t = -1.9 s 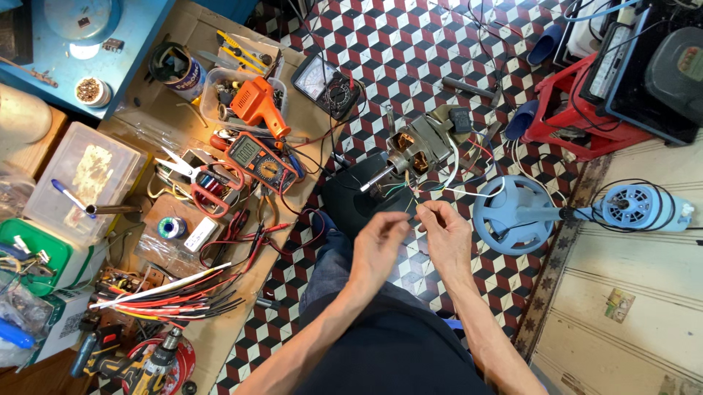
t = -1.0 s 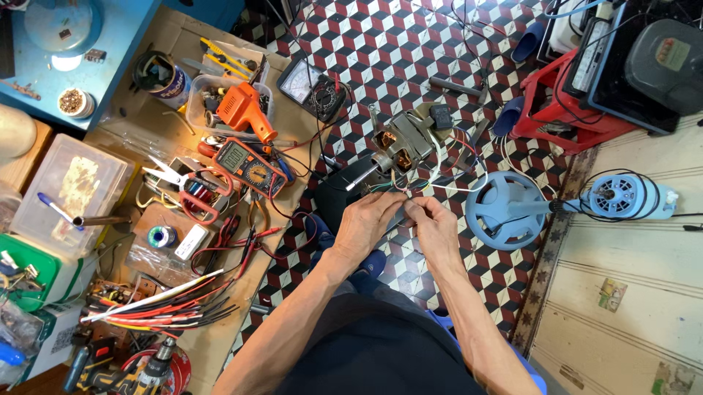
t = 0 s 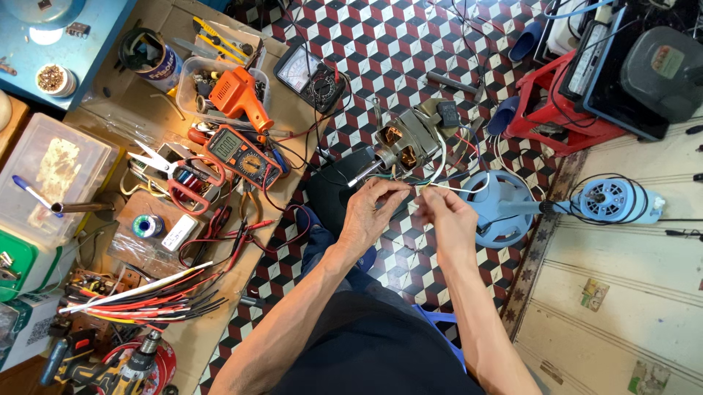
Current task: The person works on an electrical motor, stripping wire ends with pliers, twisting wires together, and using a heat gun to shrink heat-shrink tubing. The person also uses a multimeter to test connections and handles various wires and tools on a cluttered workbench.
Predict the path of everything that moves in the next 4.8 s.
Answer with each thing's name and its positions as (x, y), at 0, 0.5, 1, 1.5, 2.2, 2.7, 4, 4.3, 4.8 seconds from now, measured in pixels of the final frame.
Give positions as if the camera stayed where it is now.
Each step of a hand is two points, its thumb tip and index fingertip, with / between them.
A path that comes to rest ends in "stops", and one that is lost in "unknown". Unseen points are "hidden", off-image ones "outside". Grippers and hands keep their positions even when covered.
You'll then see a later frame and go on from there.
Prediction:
white wire: (459, 190) (467, 177) (476, 162) (476, 161) (472, 159) (487, 178) (470, 184) stops
thin green motor wire: (382, 177) (415, 181) (414, 178) (416, 180) (413, 180) (419, 182) stops
left hand: (406, 196)/(408, 187) (407, 189)/(408, 179) (406, 185)/(405, 177) (409, 187)/(408, 179) (409, 188)/(408, 179) (411, 188)/(410, 178) (412, 185)/(412, 177) stops
right hand: (428, 192)/(423, 193) (429, 190)/(430, 176) (428, 192)/(425, 178) (428, 194)/(427, 182) (429, 190)/(427, 179) (429, 196)/(436, 174) (438, 196)/(437, 195) (439, 183)/(430, 180) (437, 180)/(432, 181)

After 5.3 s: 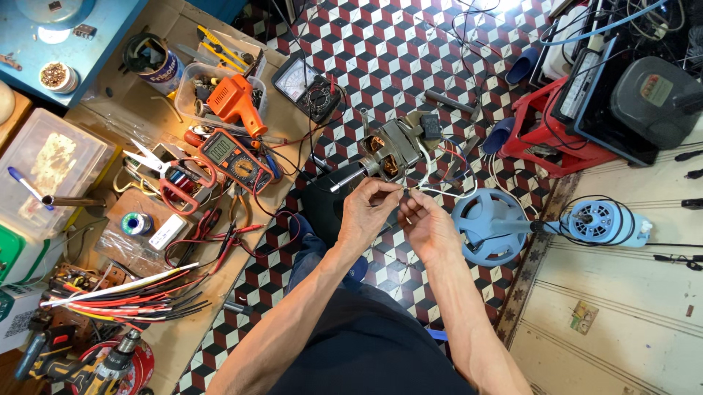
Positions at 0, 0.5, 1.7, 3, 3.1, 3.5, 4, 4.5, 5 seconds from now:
white wire: (450, 194) (453, 196) (455, 200) (462, 199) stops

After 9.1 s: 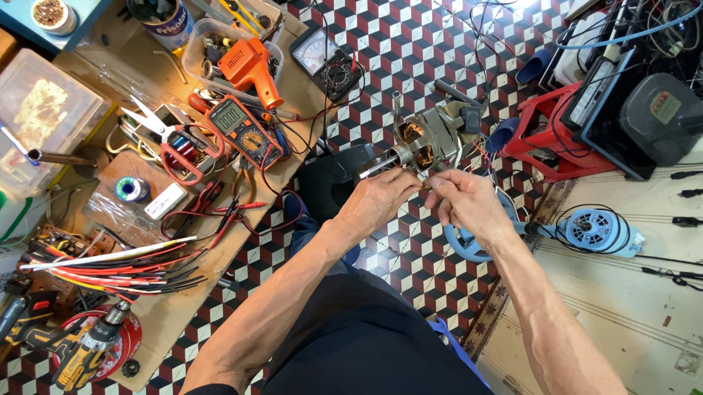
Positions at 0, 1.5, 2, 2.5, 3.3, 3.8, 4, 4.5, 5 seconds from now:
white wire: (491, 184) (493, 190) (486, 201) (470, 191) (460, 203) (459, 210) (456, 211) (456, 211) (465, 215)
thin green motor wire: (424, 182) (423, 184) (423, 184) (425, 184) (419, 191) (418, 195) (419, 196) (419, 199) hidden
left hand: (416, 193)/(417, 185) (415, 191)/(418, 186) (413, 193)/(421, 184) (416, 188)/(415, 183) (405, 202)/(414, 194) (412, 200)/(413, 198) (412, 203)/(413, 200) (415, 208)/(417, 200) (417, 207)/(415, 203)
right hand: (435, 184)/(426, 186) (429, 196)/(433, 188) (424, 194)/(434, 192) (440, 199)/(437, 195) (425, 196)/(422, 199) (426, 205)/(421, 206) (425, 206)/(417, 209) (436, 209)/(426, 209) (439, 213)/(432, 213)

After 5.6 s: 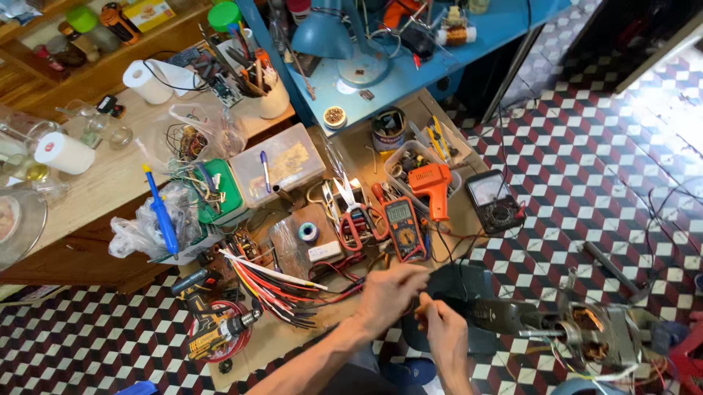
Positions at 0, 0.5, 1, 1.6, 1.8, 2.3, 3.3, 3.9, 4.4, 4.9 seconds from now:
orange soldering gun: (432, 184) (434, 199) (442, 202) outside outside outside outside outside outside outside
small round flux tub: (334, 117) (338, 134) (356, 146) (412, 301) (477, 360) (562, 376) (572, 380) (568, 393) (569, 388) (574, 385)
left hand: (423, 278)/(427, 272) (345, 135)/(323, 107) (354, 140)/(343, 119) (419, 306)/(421, 287) (482, 360)/(490, 346) (580, 391)/(575, 375) outside/(584, 377) outside/(604, 382) outside/(597, 373) outside/(594, 370)
right hand: (429, 304)/(424, 316) (426, 208)/(454, 196) (433, 213)/(454, 200) outside outside outside outside outside outside outside

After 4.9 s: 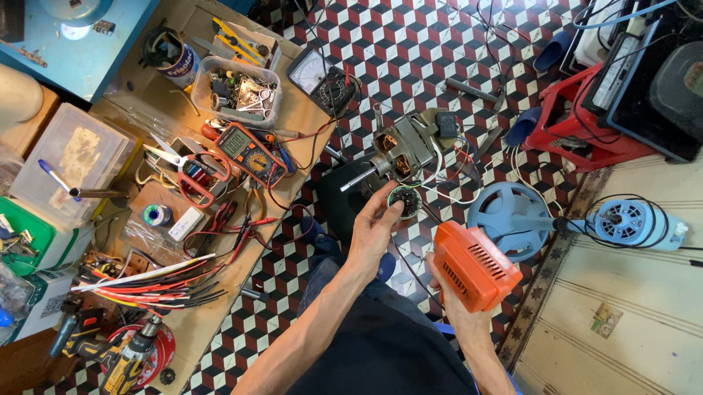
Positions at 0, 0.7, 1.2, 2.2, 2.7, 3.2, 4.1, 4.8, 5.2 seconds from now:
orange soldering gun: (476, 267) (472, 254) (468, 255) (473, 266) (473, 265) (474, 265) (437, 285) (415, 295) (425, 296)
left hand: (400, 205)/(396, 183) (399, 195)/(395, 182) (400, 188)/(396, 185) (398, 188)/(401, 185) (398, 187)/(399, 184) (398, 187)/(400, 185) (387, 194)/(388, 194) stops
right hand: (431, 261)/(446, 243) (428, 253)/(433, 258) (425, 253)/(442, 229) (431, 263)/(434, 271) (429, 260)/(436, 256) (429, 261)/(435, 258) (398, 268)/(397, 272) (394, 298)/(399, 293) (393, 286)/(405, 277)

